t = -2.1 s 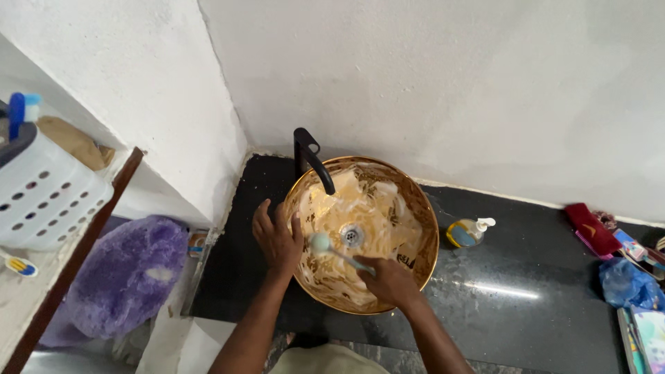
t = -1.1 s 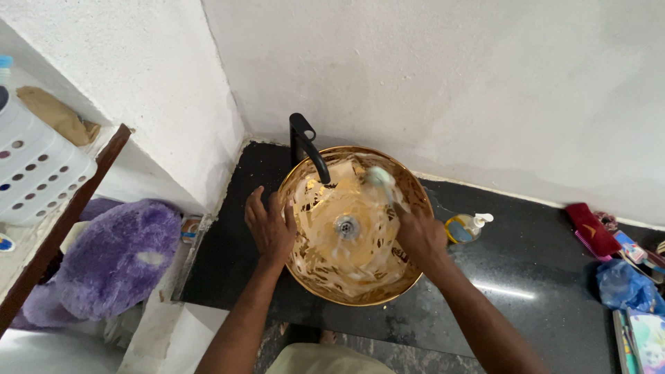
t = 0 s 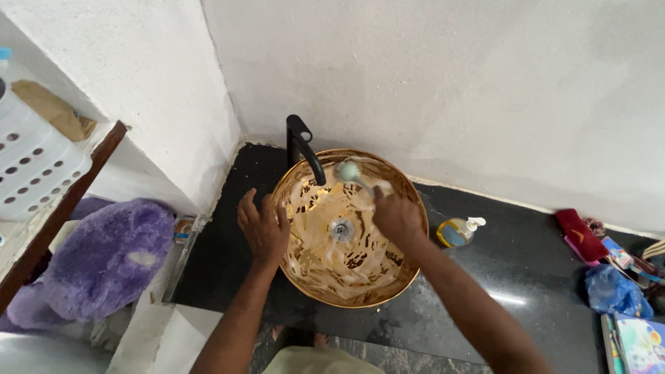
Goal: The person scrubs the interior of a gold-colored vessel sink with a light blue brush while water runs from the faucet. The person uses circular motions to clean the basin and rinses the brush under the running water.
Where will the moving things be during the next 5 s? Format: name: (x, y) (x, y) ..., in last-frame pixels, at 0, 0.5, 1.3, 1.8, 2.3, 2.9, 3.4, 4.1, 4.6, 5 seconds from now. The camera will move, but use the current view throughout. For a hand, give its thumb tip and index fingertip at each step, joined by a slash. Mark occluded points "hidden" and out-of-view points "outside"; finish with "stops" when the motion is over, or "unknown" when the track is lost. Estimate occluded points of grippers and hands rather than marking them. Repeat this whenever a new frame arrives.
light blue scrub brush: (364, 185) (328, 253) (335, 197) (320, 261) (311, 263) (307, 254) (317, 251) (317, 244) (379, 242) (408, 257)
left hand: (281, 206)/(270, 196) (275, 202)/(263, 194) (274, 203)/(262, 196) (265, 199)/(256, 191) (256, 198)/(251, 193) (254, 200)/(252, 197) (259, 198)/(254, 195) stops
right hand: (380, 202)/(380, 188) (344, 275)/(343, 257) (338, 224)/(347, 207) (343, 279)/(338, 262) (330, 279)/(332, 268) (324, 267)/(326, 253) (335, 267)/(334, 254) (333, 259)/(334, 248) (387, 260)/(394, 256) (424, 270)/(423, 259)

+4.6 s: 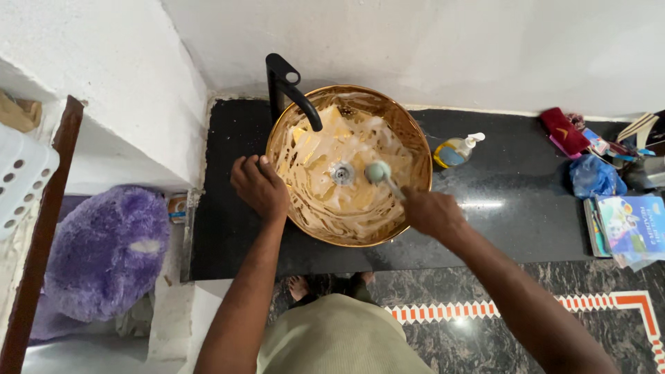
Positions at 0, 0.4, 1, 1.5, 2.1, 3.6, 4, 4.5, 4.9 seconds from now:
light blue scrub brush: (392, 186) (424, 195) (430, 184) (437, 185) (441, 199) (424, 182) (416, 161) (440, 161) (391, 134)
right hand: (403, 202)/(408, 197) (443, 205)/(439, 195) (447, 201)/(450, 197) (463, 203)/(461, 199) (462, 212)/(460, 205) (444, 199)/(436, 182) (422, 187)/(422, 173) (443, 183)/(446, 176) (419, 165)/(403, 142)

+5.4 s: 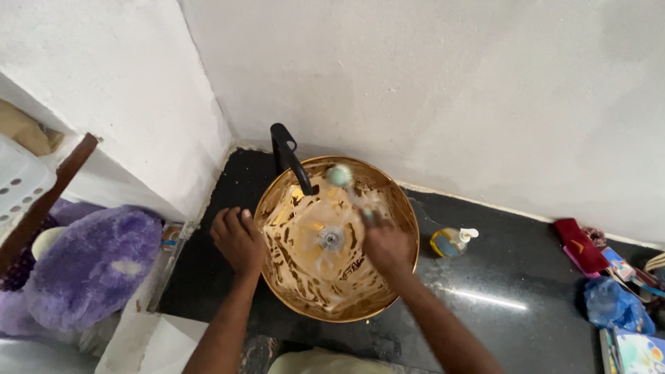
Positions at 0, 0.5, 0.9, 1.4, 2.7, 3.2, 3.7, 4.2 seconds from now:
light blue scrub brush: (353, 196) (349, 185) (352, 183) (341, 193) (310, 192) (308, 188) (267, 210) (267, 243)
left hand: (246, 212)/(237, 209) (247, 212)/(237, 210) (244, 211)/(235, 209) (243, 211)/(234, 209) (233, 211)/(230, 210) (229, 211)/(229, 211) (221, 212)/(225, 214) (222, 214)/(225, 214)
right hand: (371, 233)/(360, 208) (362, 220)/(357, 198) (359, 220)/(361, 203) (345, 222)/(353, 202) (305, 222)/(316, 203) (307, 217)/(318, 200) (266, 241)/(280, 223) (271, 275)/(281, 256)

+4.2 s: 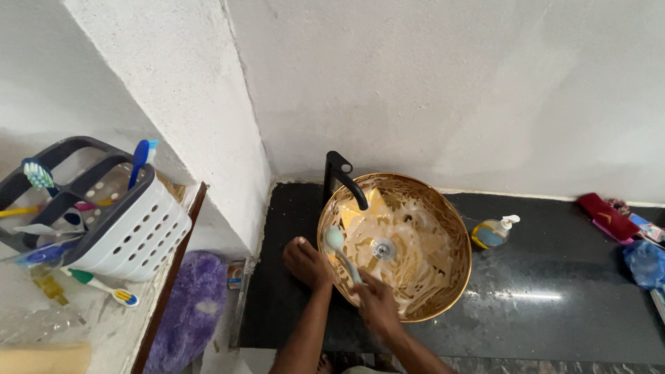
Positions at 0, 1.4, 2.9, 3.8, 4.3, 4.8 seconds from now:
light blue scrub brush: (346, 260) (374, 276) (359, 241) (374, 236) (392, 212) (364, 230)
left hand: (302, 239)/(300, 240) (306, 236)/(301, 237) (319, 226)/(308, 223) stops
right hand: (358, 287)/(359, 270) (392, 306)/(389, 276) (370, 262)/(374, 252) (383, 260)/(385, 237) (401, 236)/(404, 220) (375, 248)/(374, 234)

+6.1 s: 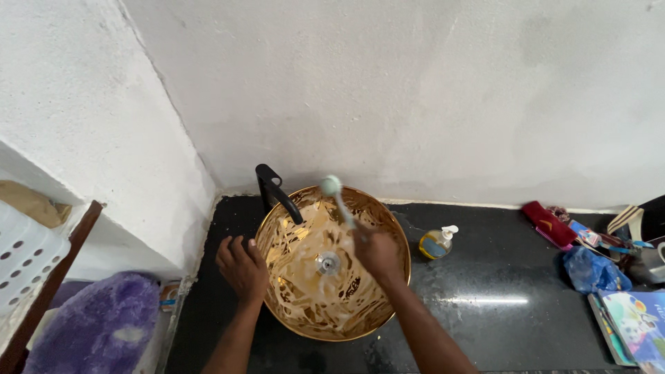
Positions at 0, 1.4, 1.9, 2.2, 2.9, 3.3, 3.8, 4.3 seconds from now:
light blue scrub brush: (342, 207) (336, 220) (352, 221) (362, 243) (344, 227) (354, 228) (367, 206) (403, 227)
right hand: (354, 234)/(355, 222) (348, 243)/(350, 233) (364, 253)/(359, 237) (370, 260)/(368, 250) (360, 254)/(358, 243) (367, 246)/(365, 235) (377, 221)/(377, 219) (413, 244)/(416, 244)

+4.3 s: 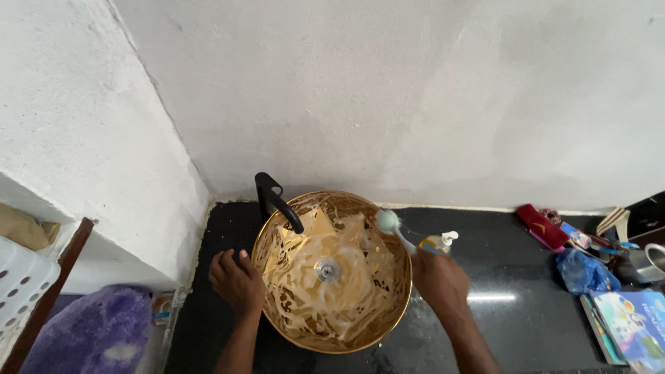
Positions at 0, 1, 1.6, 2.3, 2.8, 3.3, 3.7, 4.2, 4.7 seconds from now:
light blue scrub brush: (402, 238) (377, 219) (396, 213) (409, 253) (406, 290) (393, 295) (361, 235) (360, 240) (352, 252)
right hand: (412, 256)/(415, 254) (393, 237)/(391, 221) (420, 225)/(415, 215) (434, 254)/(429, 253) (430, 286)/(432, 284) (412, 304)/(412, 304) (376, 263)/(373, 243) (373, 267)/(372, 248) (360, 274)/(362, 258)

